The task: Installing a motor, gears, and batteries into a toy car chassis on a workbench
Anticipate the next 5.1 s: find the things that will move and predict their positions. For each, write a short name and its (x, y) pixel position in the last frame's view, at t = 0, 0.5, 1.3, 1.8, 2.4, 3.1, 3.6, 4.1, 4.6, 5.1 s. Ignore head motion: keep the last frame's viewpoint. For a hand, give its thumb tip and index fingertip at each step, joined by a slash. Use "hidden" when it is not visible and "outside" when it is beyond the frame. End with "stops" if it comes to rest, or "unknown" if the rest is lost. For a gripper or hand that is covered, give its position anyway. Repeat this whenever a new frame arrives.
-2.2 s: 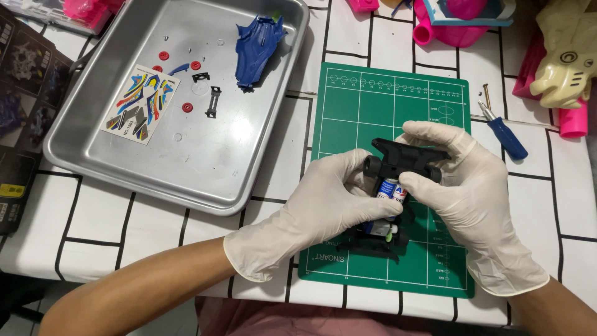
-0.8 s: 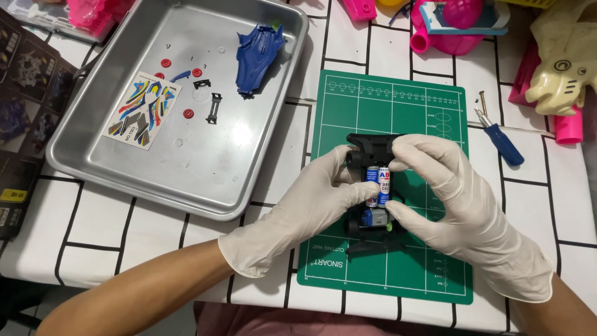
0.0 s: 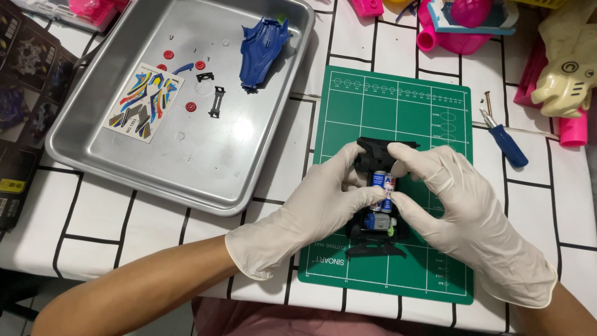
blue and white AA battery: (389, 191) (394, 200) hidden hidden (432, 185) (438, 169) (424, 180) (414, 191) (401, 190) (295, 120)
blue and white AA battery: (378, 186) (379, 190) (379, 187) (380, 192) (387, 202) (408, 182) (387, 184) (384, 191) (384, 196) (282, 124)
left hand: (384, 192)/(382, 162) (381, 197)/(384, 153) (365, 198)/(385, 145) (373, 200)/(389, 161) (368, 199)/(362, 130) (371, 202)/(364, 145) (383, 201)/(391, 157) (394, 209)/(388, 192) (396, 218)/(389, 194) (284, 138)/(298, 119)
right hand: (393, 191)/(394, 146) (393, 193)/(405, 154) (396, 198)/(389, 163) (390, 202)/(384, 175) (399, 194)/(406, 186) (425, 173)/(407, 165) (407, 195)/(405, 163) (404, 206)/(407, 177) (397, 213)/(408, 178) (426, 166)/(423, 149)

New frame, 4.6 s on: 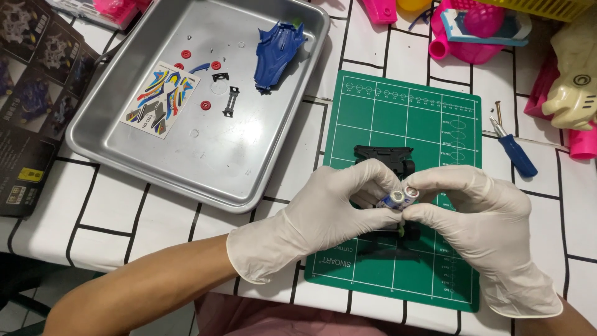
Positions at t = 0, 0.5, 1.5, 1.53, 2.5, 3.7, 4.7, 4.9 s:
blue and white AA battery: (409, 194) (306, 122) (257, 155) stops
blue and white AA battery: (392, 199) (294, 125) (235, 128) stops
long black plastic battery clip: (231, 102) (232, 101) (232, 99) (233, 99) (398, 179) (390, 182) stops
left hand: (403, 221)/(397, 197) (295, 139)/(310, 121) (224, 116)/(231, 109) (222, 116)/(231, 113) (375, 189)/(388, 180) (371, 201)/(374, 186) (366, 188)/(368, 190) (371, 197)/(375, 182)
right hand: (404, 217)/(416, 182) (434, 171)/(433, 154) (412, 185)/(410, 171) (412, 186)/(410, 171) (407, 202)/(407, 188) (407, 199)/(399, 190) (409, 199)/(401, 192) (405, 198)/(401, 178)

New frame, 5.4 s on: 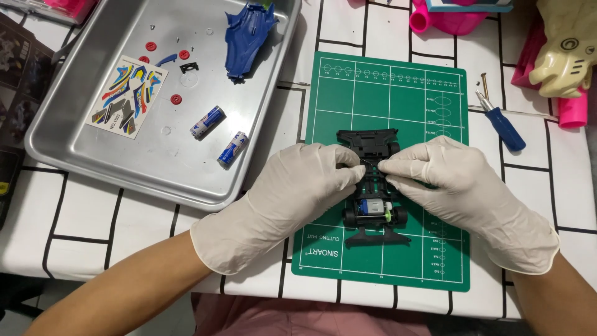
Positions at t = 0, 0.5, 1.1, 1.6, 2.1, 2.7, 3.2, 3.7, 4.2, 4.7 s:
black toy car chassis: (373, 187) (373, 187) (373, 187) (373, 187) (373, 187) (373, 187) (373, 187) (373, 187) (370, 178) (365, 178)
left hand: (362, 177)/(353, 169) (357, 173)/(355, 171) (352, 183)/(350, 169) (352, 183)/(355, 157) (353, 182)/(356, 148) (353, 185)/(355, 151) (347, 181)/(356, 150) (353, 187)/(353, 159) (341, 188)/(356, 139) (341, 166)/(345, 134)
right hand: (390, 180)/(382, 167) (398, 173)/(391, 158) (390, 180)/(384, 165) (389, 184)/(379, 163) (383, 185)/(380, 158) (384, 183)/(379, 158) (389, 177)/(390, 160) (396, 167)/(396, 149) (400, 160)/(398, 141) (401, 156)/(401, 135)

